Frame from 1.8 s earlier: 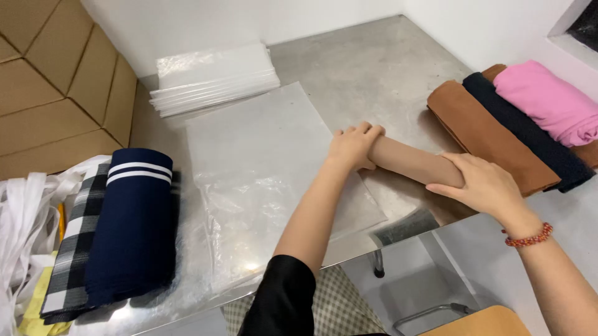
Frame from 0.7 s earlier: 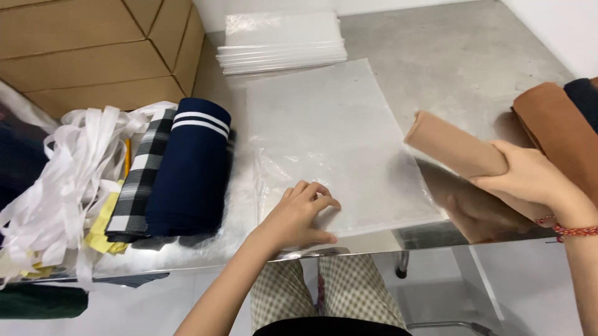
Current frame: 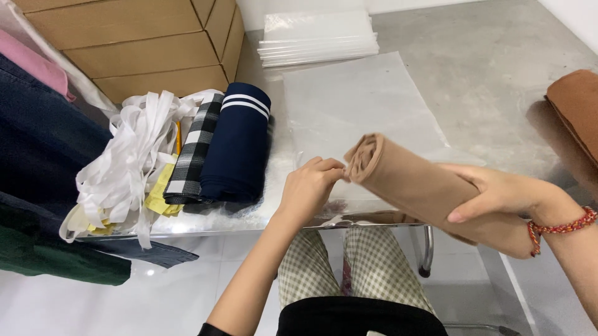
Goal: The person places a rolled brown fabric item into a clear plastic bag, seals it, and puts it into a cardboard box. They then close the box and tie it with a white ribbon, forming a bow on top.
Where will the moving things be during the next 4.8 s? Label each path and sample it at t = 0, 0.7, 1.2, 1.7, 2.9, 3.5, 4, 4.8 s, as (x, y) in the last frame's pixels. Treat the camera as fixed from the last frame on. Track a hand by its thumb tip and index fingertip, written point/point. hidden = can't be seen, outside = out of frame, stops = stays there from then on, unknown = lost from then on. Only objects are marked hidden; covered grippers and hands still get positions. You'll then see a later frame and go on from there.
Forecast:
rolled light brown fabric: (435, 194) (398, 149) (366, 87) (366, 94) (357, 66) (360, 70) stops
clear plastic zip bag: (360, 126) (388, 128) (387, 126) (393, 134) (392, 127) (382, 132) stops
left hand: (334, 178)/(342, 180) (351, 183)/(388, 157) (367, 194)/(410, 173) (351, 166)/(321, 130) (332, 164)/(337, 148) (322, 173)/(291, 131) (360, 94)/(345, 73) (352, 123)/(345, 109)
right hand: (456, 220)/(423, 182) (405, 130)/(390, 144) (361, 80)/(351, 87) (368, 95)/(392, 91) (363, 99)/(367, 71) (390, 235)/(370, 210) (388, 94)/(385, 74) (380, 112)/(375, 100)

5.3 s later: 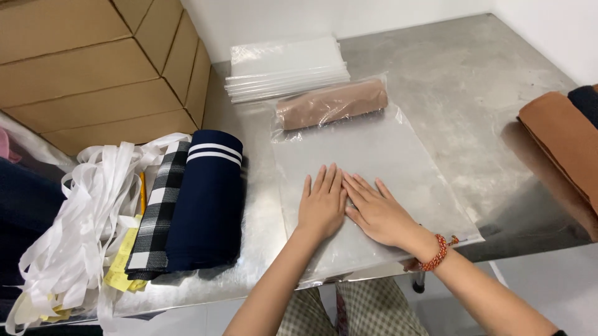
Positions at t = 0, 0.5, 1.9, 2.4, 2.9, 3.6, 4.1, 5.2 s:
rolled light brown fabric: (333, 105) (333, 105) (333, 105) (333, 105) (333, 105) (333, 105) (333, 105) (335, 131)
clear plastic zip bag: (360, 173) (360, 173) (363, 178) (359, 173) (349, 144) (341, 129) (344, 159) (342, 157)
left hand: (345, 192)/(338, 172) (320, 223)/(310, 200) (315, 278)/(317, 251) (281, 181)/(279, 180) (259, 135)/(264, 142) (249, 149)/(255, 159) (260, 194)/(257, 206) (273, 146)/(264, 157)
right hand: (347, 209)/(342, 182) (456, 212)/(451, 189) (458, 253)/(460, 256) (424, 148)/(425, 153) (429, 102)/(425, 119) (440, 119)/(444, 131) (425, 173)/(438, 185) (413, 128)/(406, 138)

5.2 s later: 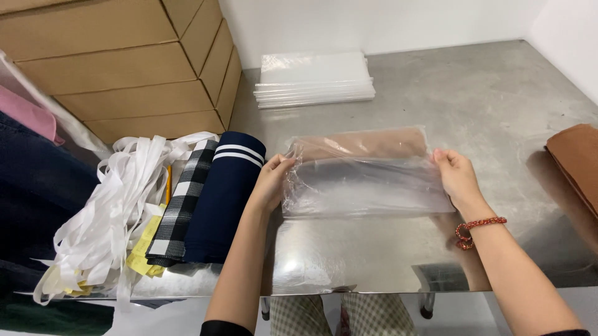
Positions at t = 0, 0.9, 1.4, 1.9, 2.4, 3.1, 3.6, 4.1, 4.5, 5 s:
rolled light brown fabric: (360, 147) (361, 165) stops
clear plastic zip bag: (364, 173) (369, 182) (360, 190) (368, 193) stops
left hand: (299, 155)/(290, 165) (297, 199)/(285, 182) (357, 190)/(346, 160) (355, 204)/(346, 170) (328, 218)/(308, 188) (173, 74)/(158, 45) outside outside outside outside
right hand: (439, 151)/(430, 159) (459, 202)/(460, 174) (387, 177)/(402, 148) (381, 189)/(386, 159) (401, 211)/(424, 161) (215, 61)/(198, 14) outside outside outside outside

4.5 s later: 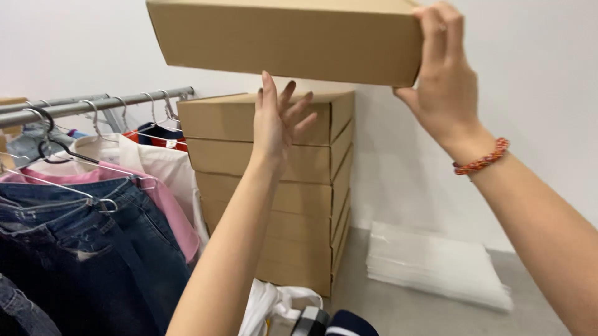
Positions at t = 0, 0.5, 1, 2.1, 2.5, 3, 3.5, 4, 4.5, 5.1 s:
brown cardboard mailer box: (294, 39) outside (551, 318) outside (523, 287) (492, 267) (485, 274) stops
left hand: (262, 79)/(269, 79) outside/(560, 226) outside (527, 324)/(544, 335) (546, 190)/(502, 180) (462, 238)/(445, 216) (511, 299)/(503, 277) outside outside outside
right hand: (397, 77)/(416, 10) outside outside outside outside outside outside outside outside outside

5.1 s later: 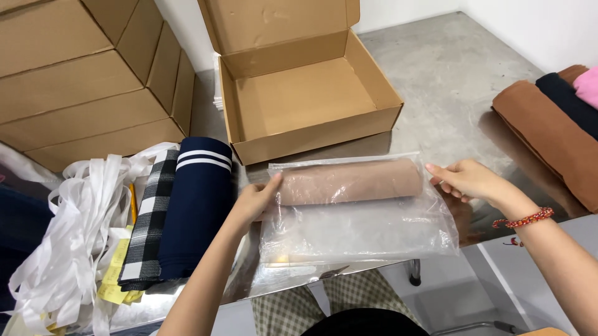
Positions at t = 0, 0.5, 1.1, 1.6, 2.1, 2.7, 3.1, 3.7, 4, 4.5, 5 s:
rolled light brown fabric: (349, 182) (356, 183) (353, 99) (307, 67) (308, 93) (306, 93) (306, 93) (306, 93) hidden hidden hidden
clear plastic zip bag: (357, 209) (364, 207) (358, 119) (312, 88) (314, 110) (312, 113) (312, 113) (312, 113) (312, 113) hidden hidden
brown cardboard mailer box: (301, 73) (301, 73) (301, 73) (301, 73) (301, 73) (301, 73) (308, 48) (313, 93) (313, 99) (310, 107) (314, 110)
left hand: (281, 175)/(275, 195) (292, 188)/(289, 191) (271, 113)/(271, 110) (253, 68)/(249, 79) (256, 98)/(237, 99) (235, 88)/(234, 82) (182, 53)/(185, 41) (180, 96)/(186, 88) (195, 116)/(201, 113) (236, 148)/(220, 134) (230, 134)/(231, 135)
right hand: (430, 168)/(437, 192) (430, 165)/(424, 173) (439, 74)/(426, 71) (348, 33)/(351, 42) (341, 72)/(344, 48) outside outside (414, 32)/(444, 19) (410, 77)/(402, 61) (402, 123)/(394, 115) (406, 84)/(391, 86)

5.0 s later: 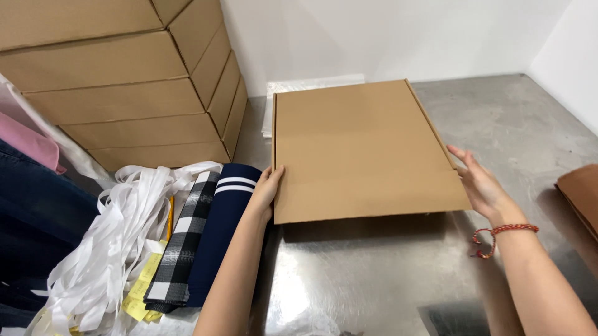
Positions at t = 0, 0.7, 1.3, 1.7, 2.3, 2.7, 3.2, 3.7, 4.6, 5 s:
brown cardboard mailer box: (360, 154) (368, 161) (397, 237) (423, 190) (420, 95) (419, 86) (429, 146) (396, 198) (316, 194) (316, 194)
left hand: (280, 168)/(277, 167) (280, 166)/(280, 160) (279, 215)/(278, 200) (259, 170)/(282, 155) (266, 99)/(266, 73) (266, 107)/(277, 88) (253, 141)/(268, 130) (309, 194)/(300, 186) (331, 211)/(320, 189) (171, 231)/(168, 223)
right hand: (468, 151)/(448, 147) (460, 155)/(450, 145) (553, 197)/(514, 195) outside/(530, 150) (573, 81)/(567, 45) (552, 76)/(537, 62) outside/(571, 104) (513, 180)/(487, 182) (344, 208)/(338, 182) (329, 205)/(334, 180)

